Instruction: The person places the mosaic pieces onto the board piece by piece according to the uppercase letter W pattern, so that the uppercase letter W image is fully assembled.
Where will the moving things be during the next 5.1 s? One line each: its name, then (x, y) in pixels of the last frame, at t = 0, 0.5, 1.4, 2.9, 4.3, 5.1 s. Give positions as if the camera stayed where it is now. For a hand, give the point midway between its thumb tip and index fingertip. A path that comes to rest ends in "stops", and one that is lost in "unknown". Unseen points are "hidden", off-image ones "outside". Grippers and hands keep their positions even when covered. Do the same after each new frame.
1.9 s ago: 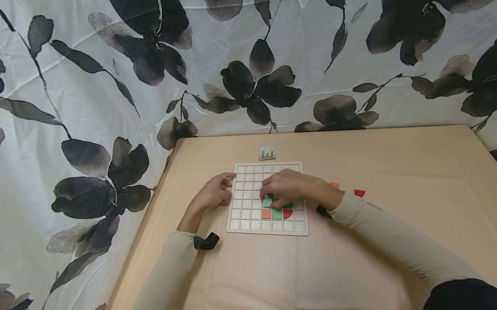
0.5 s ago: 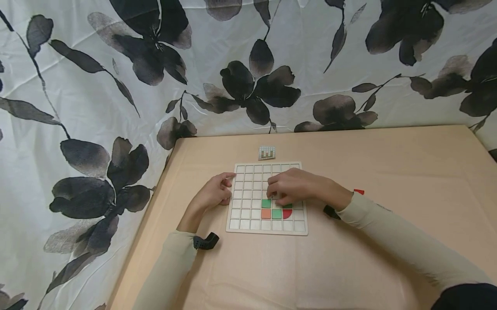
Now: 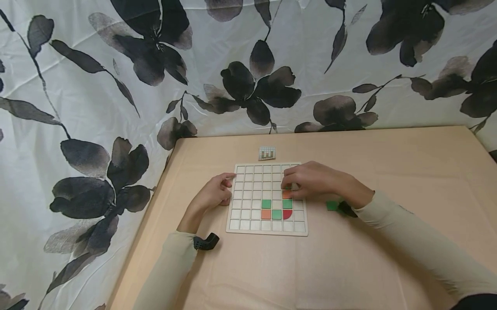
orange square tile: (334, 185) (334, 185) (334, 185) (333, 186) (329, 184) (314, 181)
right hand: (286, 194) (304, 186) (327, 186) (334, 188) (330, 187) (315, 182)

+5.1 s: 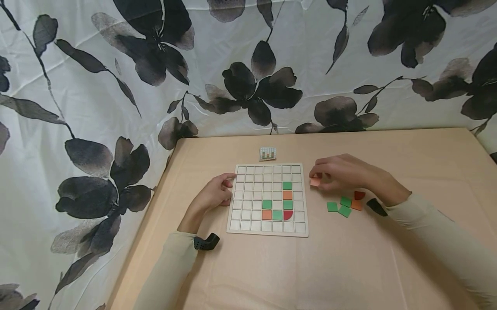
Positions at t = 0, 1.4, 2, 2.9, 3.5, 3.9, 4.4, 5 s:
orange square tile: (315, 182) (287, 187) (275, 192) (268, 194) stops
right hand: (316, 183) (286, 188) (275, 194) (266, 195) (267, 196) (272, 193) (291, 187) (315, 182)

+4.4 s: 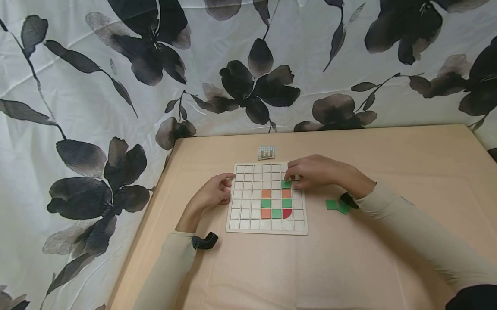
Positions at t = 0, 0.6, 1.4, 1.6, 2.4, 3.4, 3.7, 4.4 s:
orange square tile: hidden (355, 202) (355, 202) (355, 202) (355, 202) (354, 198) (352, 192) (350, 189)
right hand: (290, 186) (313, 181) (340, 187) (344, 188) (352, 201) (355, 200) (353, 194) (350, 191)

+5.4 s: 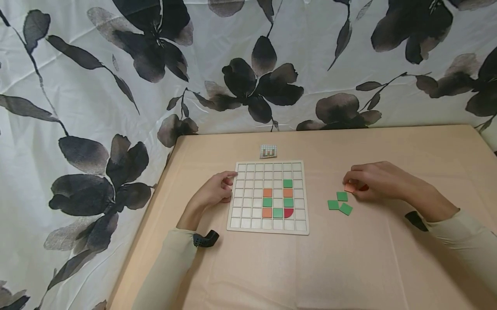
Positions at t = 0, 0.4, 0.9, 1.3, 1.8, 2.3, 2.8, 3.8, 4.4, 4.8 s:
orange square tile: (349, 188) (348, 185) (337, 179) (324, 176) (312, 174) (301, 173) (289, 176) (268, 183) (260, 189) (254, 191)
right hand: (351, 189) (348, 187) (337, 181) (324, 178) (313, 175) (301, 175) (288, 177) (266, 185) (257, 191) (251, 192)

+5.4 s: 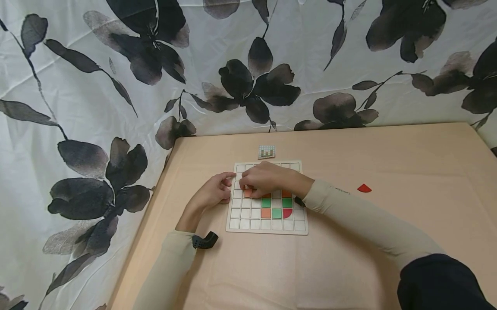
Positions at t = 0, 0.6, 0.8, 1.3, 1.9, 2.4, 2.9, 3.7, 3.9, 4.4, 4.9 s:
right hand: (247, 193) (245, 195) (246, 194) (255, 187) (278, 185) (297, 184) (316, 189) (336, 198) (339, 201) stops

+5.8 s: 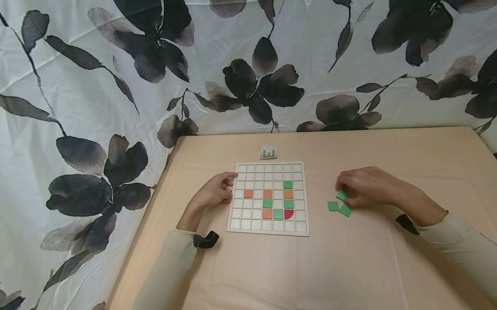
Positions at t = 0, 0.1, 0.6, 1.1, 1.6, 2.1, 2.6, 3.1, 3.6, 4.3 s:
green square tile: (342, 195) (342, 194) (341, 192) (339, 189) (331, 187) (321, 184) (310, 184) (299, 185) (290, 188) (276, 196)
right hand: (343, 197) (342, 196) (342, 194) (341, 193) (333, 189) (322, 187) (310, 186) (299, 187) (289, 192) (275, 197)

